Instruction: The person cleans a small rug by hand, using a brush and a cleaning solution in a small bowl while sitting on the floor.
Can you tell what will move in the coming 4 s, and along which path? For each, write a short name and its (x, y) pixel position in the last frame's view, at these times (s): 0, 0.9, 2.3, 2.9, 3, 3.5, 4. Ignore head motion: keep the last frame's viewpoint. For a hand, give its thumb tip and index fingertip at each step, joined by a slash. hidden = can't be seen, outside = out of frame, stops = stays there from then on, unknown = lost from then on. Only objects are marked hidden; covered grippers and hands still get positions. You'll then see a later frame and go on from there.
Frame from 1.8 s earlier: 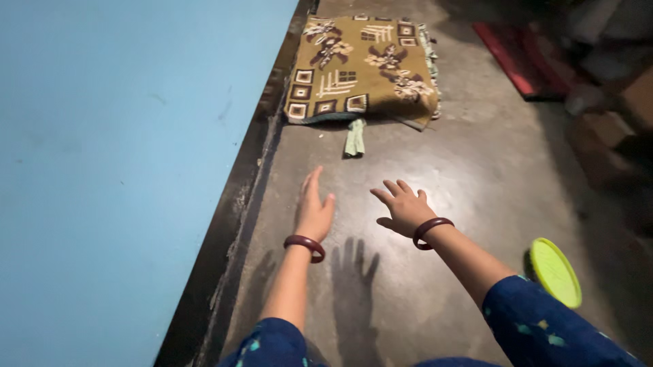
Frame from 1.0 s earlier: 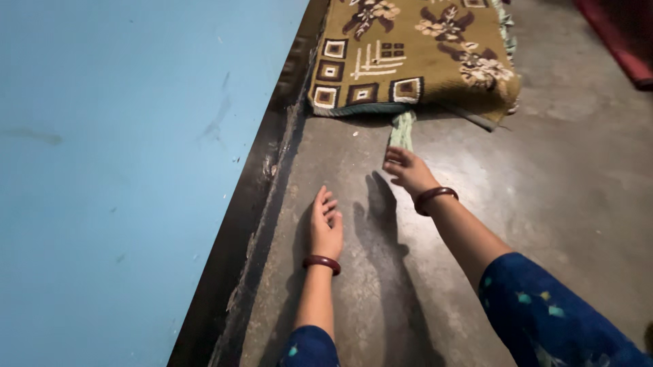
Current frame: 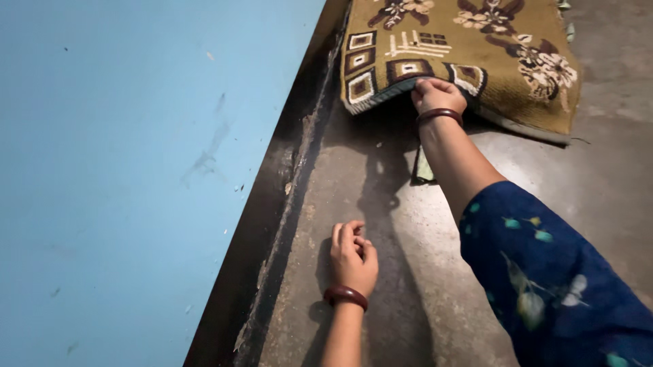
olive floral rug: (459, 46) (496, 231) (527, 284) (517, 292) (521, 296) (542, 286) (500, 284)
left hand: (364, 242)/(362, 224) (394, 305)/(388, 295) (410, 300)/(392, 283) (395, 310)/(380, 293) (393, 312)/(374, 292) (420, 280)/(412, 255) outside/(419, 318)
right hand: (421, 79)/(429, 81) (539, 312)/(547, 316) outside outside outside outside outside

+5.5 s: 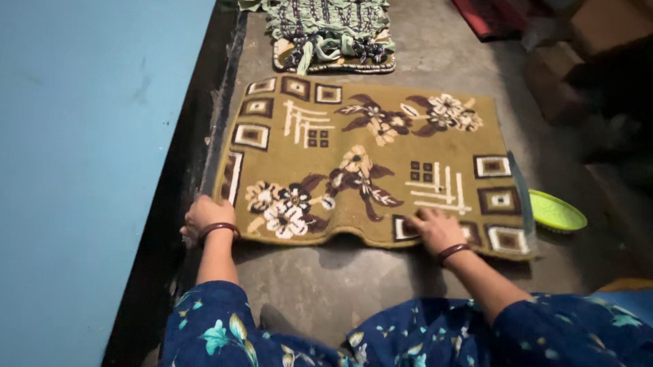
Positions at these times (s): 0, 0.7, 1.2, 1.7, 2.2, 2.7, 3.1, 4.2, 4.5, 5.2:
olive floral rug: (369, 161) (367, 172) (365, 167) (365, 167) (365, 167) (365, 167) (365, 167) (369, 158) (375, 157) (382, 153)
lime green scrub brush: (555, 212) (548, 192) (546, 185) (542, 176) (402, 216) (401, 220) (411, 236) (362, 211) (379, 206) (215, 223)
left hand: (222, 204)/(213, 203) (292, 215)/(289, 186) (306, 239)/(306, 203) (304, 238)/(304, 203) (307, 233)/(307, 206) (309, 227)/(310, 200) (297, 200)/(299, 193) (249, 211)/(249, 198) (246, 231)/(251, 222) (263, 230)/(264, 221)
right hand: (425, 227)/(412, 218) (509, 201)/(510, 183) (544, 204)/(558, 197) (540, 190)/(555, 188) (425, 199)/(425, 190) (404, 227)/(408, 203) (392, 195)/(396, 182) (397, 224)/(374, 194) (410, 223)/(383, 194) (310, 237)/(301, 210)

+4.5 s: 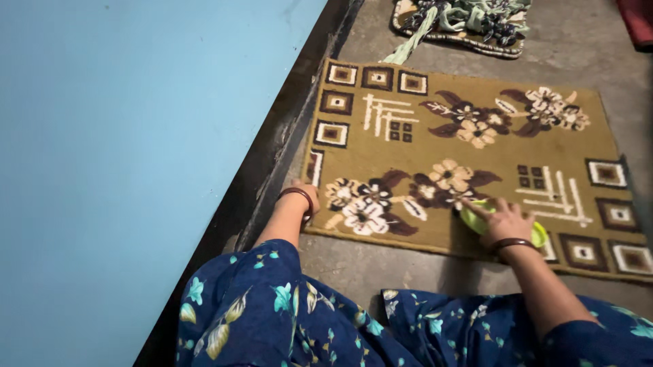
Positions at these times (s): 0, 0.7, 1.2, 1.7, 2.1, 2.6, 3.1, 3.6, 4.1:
olive floral rug: (464, 158) (473, 155) (473, 155) (472, 155) (468, 153) (472, 154) (468, 159) (468, 160) (478, 160)
lime green scrub brush: (500, 222) (378, 209) (516, 223) (378, 215) (496, 195) (393, 197) (395, 189) (533, 214) (361, 191)
left hand: (309, 207)/(314, 198) (324, 209)/(326, 201) (322, 213)/(324, 194) (311, 232)/(313, 228) (308, 230)/(308, 227) (317, 230)/(317, 221) (321, 225)/(327, 195) (325, 233)/(326, 196) (329, 222)/(331, 195)
right hand: (487, 237)/(462, 200) (377, 228)/(373, 199) (507, 247)/(498, 210) (376, 231)/(365, 214) (474, 207)/(498, 189) (390, 211)/(387, 198) (385, 202)/(395, 186) (505, 224)/(521, 209) (356, 210)/(351, 187)

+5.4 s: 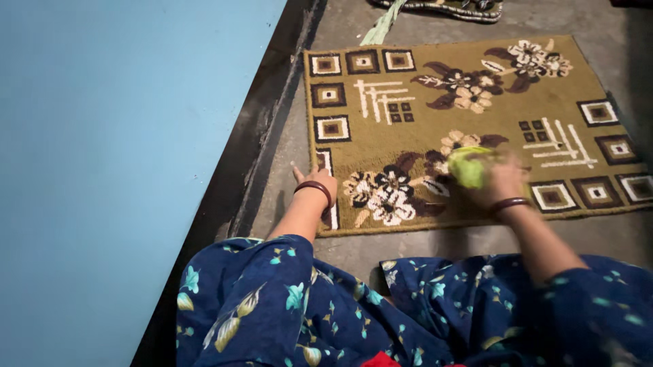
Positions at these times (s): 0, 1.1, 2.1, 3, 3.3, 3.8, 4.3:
lime green scrub brush: (473, 167) (450, 199) (552, 180) (573, 172) (361, 152) (547, 169) (344, 148)
left hand: (325, 201)/(329, 186) (323, 216)/(334, 191) (328, 209)/(328, 182) (331, 199)/(330, 178) (328, 204)/(329, 183) (328, 195)/(329, 177) (330, 193)/(330, 175)
right hand: (465, 186)/(474, 158) (462, 214)/(437, 190) (534, 198)/(550, 173) (539, 175)/(563, 166) (360, 174)/(358, 157) (527, 183)/(543, 168) (343, 169)/(335, 153)

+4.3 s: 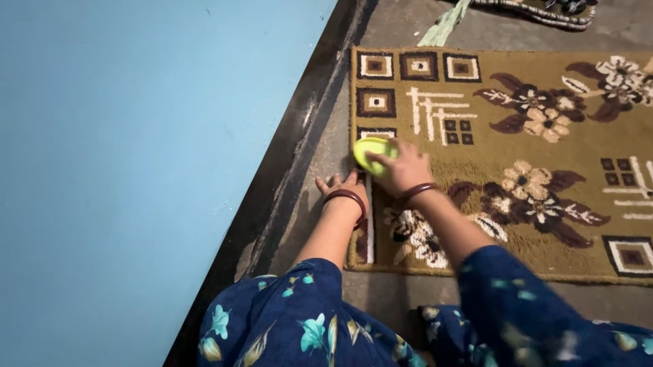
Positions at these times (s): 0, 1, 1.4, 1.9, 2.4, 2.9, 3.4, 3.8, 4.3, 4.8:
lime green scrub brush: (377, 157) (496, 210) (565, 186) (559, 212) (423, 233) (627, 224) (503, 231) (586, 202) (488, 228) (554, 208)
left hand: (359, 204)/(359, 184) (360, 209)/(363, 187) (366, 206)/(368, 194) (360, 213)/(368, 199) (359, 233)/(367, 210) (356, 218)/(361, 212) (365, 221)/(377, 213) (351, 192)/(366, 187) (359, 221)/(367, 205) (358, 196)/(352, 181)
right hand: (375, 180)/(367, 162) (497, 235)/(493, 212) (542, 212)/(567, 184) (564, 244)/(556, 210) (433, 241)/(413, 223) (596, 250)/(610, 203) (524, 254)/(500, 224) (578, 229)/(587, 193) (502, 254)/(480, 221) (546, 217)/(563, 185)

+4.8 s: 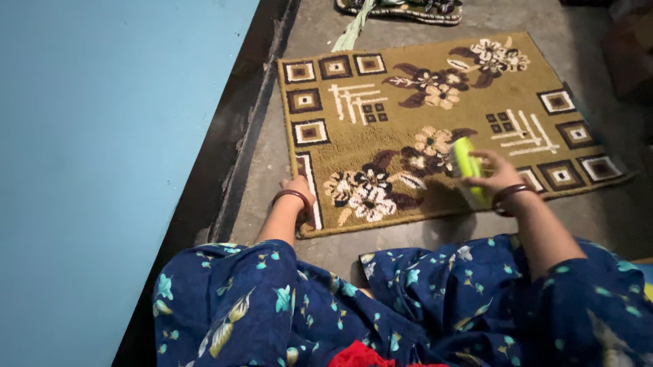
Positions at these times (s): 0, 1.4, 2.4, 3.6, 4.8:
olive floral rug: (439, 126) (426, 129) (424, 130) (429, 126) (430, 127)
lime green scrub brush: (469, 173) (415, 197) (572, 188) (409, 204) (578, 169)
left hand: (307, 190)/(301, 177) (323, 226)/(322, 181) (337, 209)/(349, 196) (334, 207)/(349, 197) (339, 210)/(351, 197)
right hand: (464, 181)/(474, 153) (441, 216)/(412, 195) (554, 210)/(563, 168) (428, 221)/(398, 186) (557, 191)/(596, 156)

